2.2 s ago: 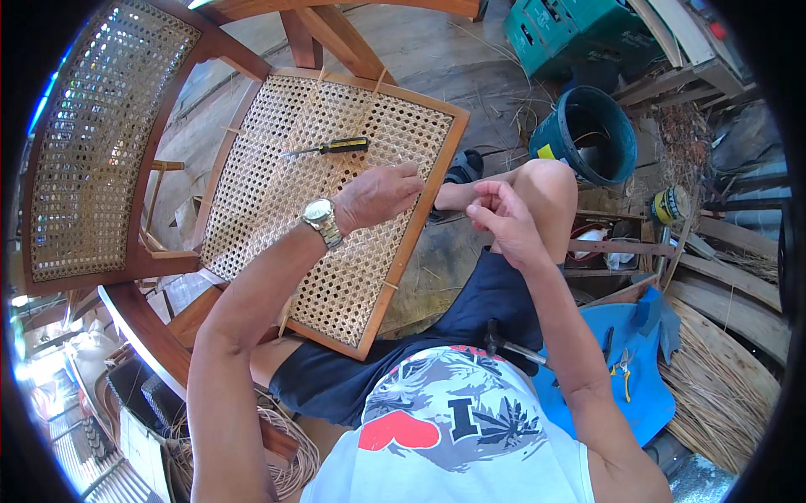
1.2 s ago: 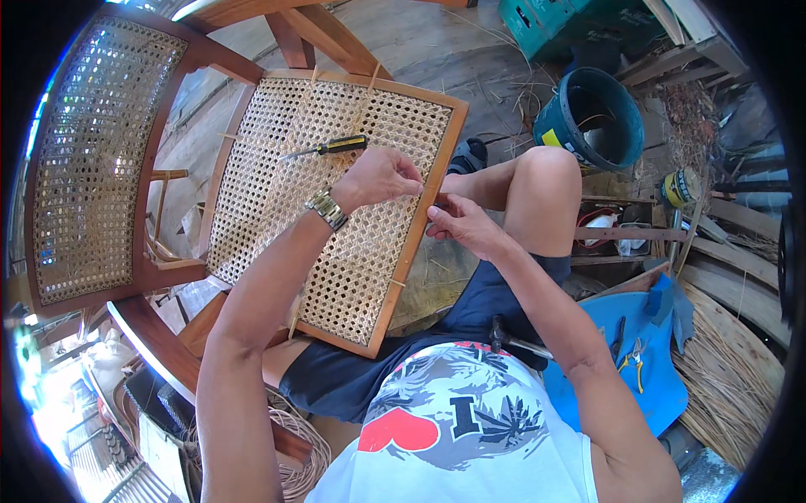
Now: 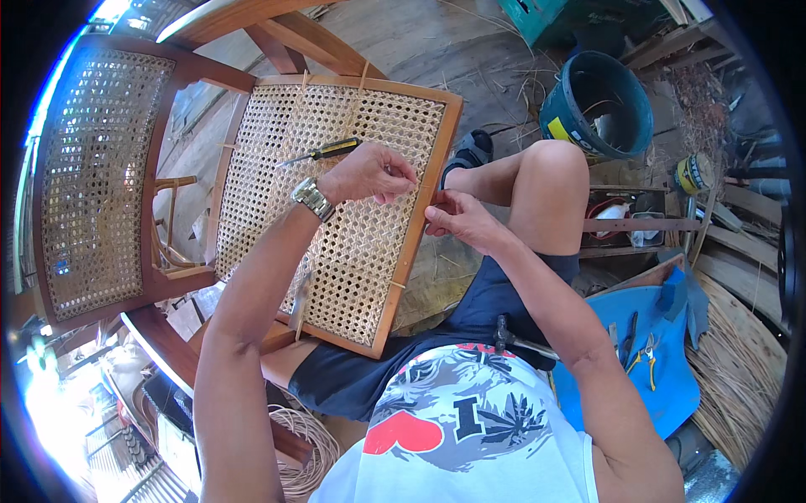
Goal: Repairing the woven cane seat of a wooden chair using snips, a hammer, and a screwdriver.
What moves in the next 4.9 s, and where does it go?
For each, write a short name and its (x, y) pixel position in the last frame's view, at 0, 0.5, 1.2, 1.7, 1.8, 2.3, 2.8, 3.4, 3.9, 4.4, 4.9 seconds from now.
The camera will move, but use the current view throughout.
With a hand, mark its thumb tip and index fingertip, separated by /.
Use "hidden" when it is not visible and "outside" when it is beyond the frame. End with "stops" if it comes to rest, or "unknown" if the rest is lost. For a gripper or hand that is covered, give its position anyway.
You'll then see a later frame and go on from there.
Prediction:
short cane strand: (421, 192) (420, 194) (422, 197) (422, 190) (423, 191) (420, 191) (410, 177) (404, 169) (416, 185) stops
left hand: (413, 186)/(410, 187) (415, 190)/(411, 191) (414, 189)/(405, 191) (402, 203)/(407, 175) (405, 208)/(410, 177) (406, 215)/(420, 187) (395, 167)/(398, 159) (393, 166)/(396, 160) (411, 189)/(409, 187) stops
right hand: (424, 209)/(422, 205) (423, 212)/(423, 208) (424, 213)/(421, 208) (424, 210)/(421, 207) (425, 210)/(422, 206) (427, 207)/(425, 204) (433, 175)/(432, 170) (446, 157)/(405, 157) (437, 167)/(404, 168) (437, 167)/(396, 172) (441, 163)/(395, 168)

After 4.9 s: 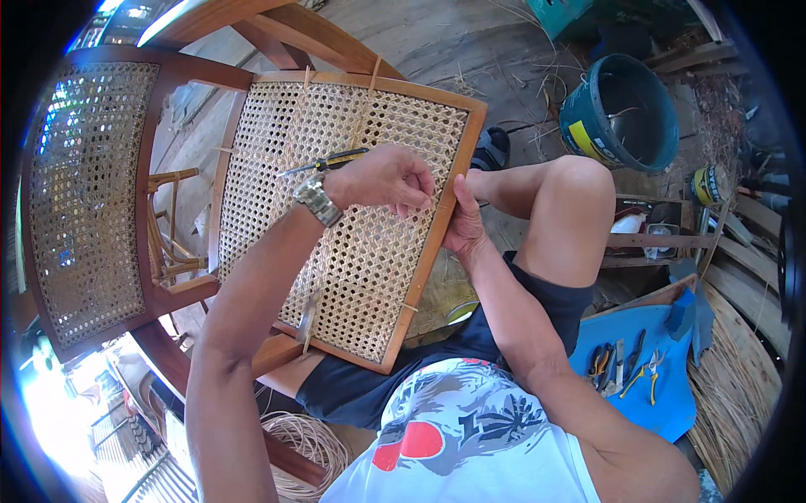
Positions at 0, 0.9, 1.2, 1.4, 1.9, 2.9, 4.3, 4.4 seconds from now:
left hand: (430, 201)/(423, 200) (422, 195)/(420, 191) (412, 194)/(412, 186) (412, 196)/(411, 185) (424, 202)/(419, 198) (431, 203)/(419, 201) (429, 198)/(420, 191) (408, 195)/(402, 191)

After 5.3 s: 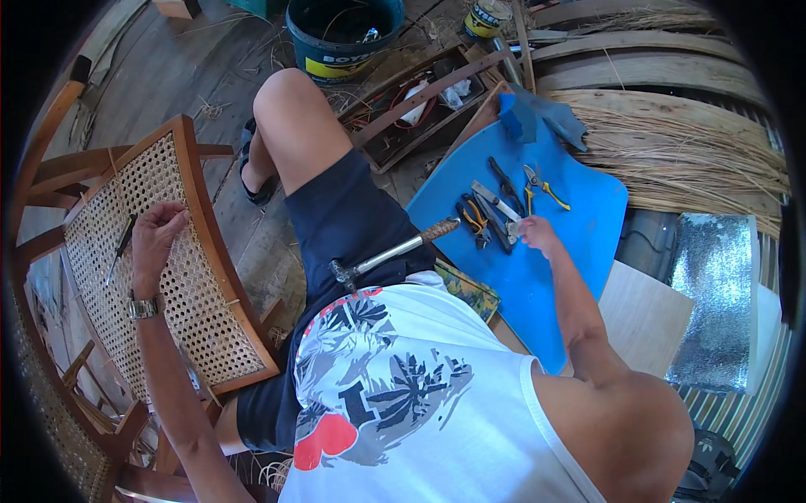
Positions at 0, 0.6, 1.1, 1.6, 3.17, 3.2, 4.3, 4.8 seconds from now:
black and yellow screwdriver: (122, 244) (122, 244) (122, 244) (122, 244) (142, 210) (143, 210) (176, 208) (185, 198)
metal-shafted hammer: (390, 254) (390, 254) (390, 254) (390, 254) (210, 165) (208, 166) (260, 174) (220, 166)
left hand: (183, 214)/(182, 208) (182, 219)/(177, 217) (165, 322)/(147, 338) (128, 249)/(108, 233) (151, 209)/(146, 188) (152, 209)/(149, 189) (195, 207)/(188, 202) (197, 204)/(191, 195)
right hand: (519, 225)/(520, 229) (485, 193)/(486, 183) (507, 381)/(395, 294) (382, 260)/(360, 230) (217, 208)/(229, 186) (217, 209)/(228, 187) (299, 189)/(302, 189) (284, 171)/(288, 162)

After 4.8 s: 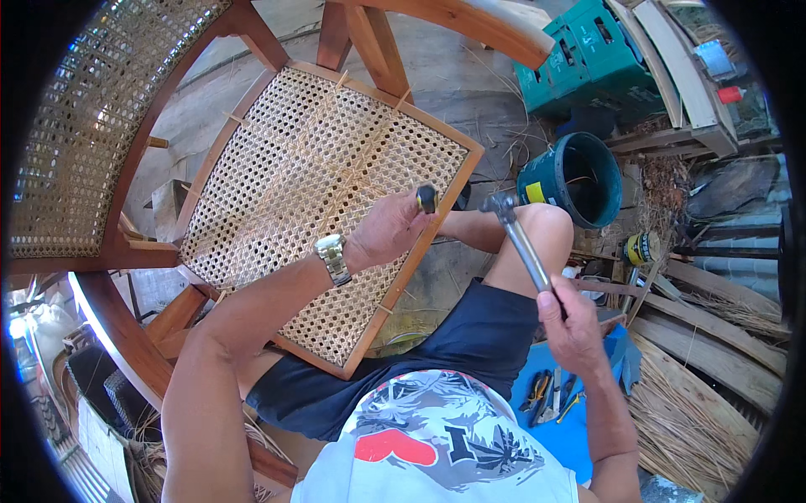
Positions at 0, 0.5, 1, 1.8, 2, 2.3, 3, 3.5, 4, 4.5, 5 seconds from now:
black and yellow screwdriver: (426, 202) (441, 202) (443, 200) (442, 190) (438, 197) (436, 180) (401, 178) (446, 203) (424, 151) (489, 206) (503, 190)
metal-shafted hammer: (529, 257) (519, 224) (500, 238) (525, 363) (536, 342) (518, 360) (525, 329) (505, 377) stops
left hand: (430, 218)/(433, 208) (437, 214)/(441, 203) (439, 217)/(441, 199) (475, 204)/(459, 200) (431, 217)/(450, 205) (448, 206)/(440, 178) (414, 198)/(405, 199) (439, 218)/(438, 195) (431, 166)/(431, 160) (463, 225)/(468, 200) (414, 216)/(413, 209)
right hand: (543, 295)/(539, 286) (548, 275)/(545, 230) (526, 281)/(527, 231) (530, 380)/(521, 377) (538, 360)/(526, 358) (526, 375)/(524, 368) (515, 353)/(512, 361) (511, 390)/(522, 384) (537, 344)/(541, 332) (472, 204)/(479, 181) (543, 151)/(525, 157)

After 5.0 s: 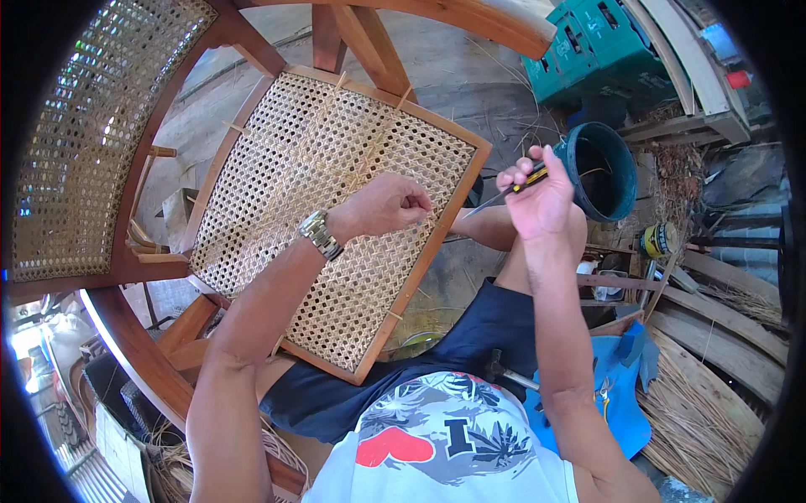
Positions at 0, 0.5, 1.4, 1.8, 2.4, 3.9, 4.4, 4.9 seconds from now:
black and yellow screwdriver: (514, 187) (468, 179) (459, 180) (462, 181) (510, 204) (572, 384) stops
short cane strand: (432, 218) (428, 221) (427, 222) (428, 222) (436, 228) (420, 214) (425, 212) (455, 224)
left hand: (423, 217)/(422, 210) (421, 239)/(424, 216) (419, 242)/(425, 217) (419, 237)/(428, 218) (423, 235)/(430, 222) (413, 212)/(416, 209) (416, 211)/(420, 207) (446, 228)/(450, 219)
right hand: (555, 145)/(536, 151) (513, 130)/(481, 149) (491, 121)/(467, 147) (491, 126)/(473, 148) (547, 159)/(516, 167) (572, 405)/(575, 403) (562, 417)/(580, 418) (465, 148)/(479, 130)

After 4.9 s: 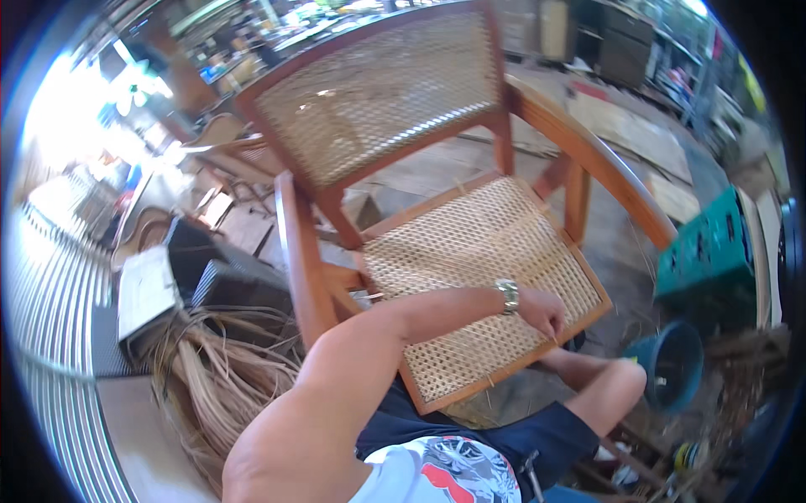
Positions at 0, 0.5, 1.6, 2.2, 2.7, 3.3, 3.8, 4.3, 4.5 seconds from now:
yellow-handled snips: hidden hidden (604, 363) (578, 357) (572, 351) (570, 348) (570, 361) (572, 275) (558, 271)
left hand: (549, 340)/(553, 337) (547, 331)/(551, 328) (541, 334)/(547, 333) (542, 334)/(548, 334) (543, 334)/(549, 336) (543, 334)/(548, 338) (544, 335)/(547, 337) (541, 338)/(541, 336) (538, 333)/(538, 331)
right hand: (587, 292)/(601, 285) (686, 259)/(658, 236) (618, 378)/(599, 360) (574, 379)/(575, 369) (572, 375)/(569, 354) (567, 374)/(577, 373) (574, 389)/(575, 387) (556, 291)/(577, 262) (539, 290)/(561, 257)

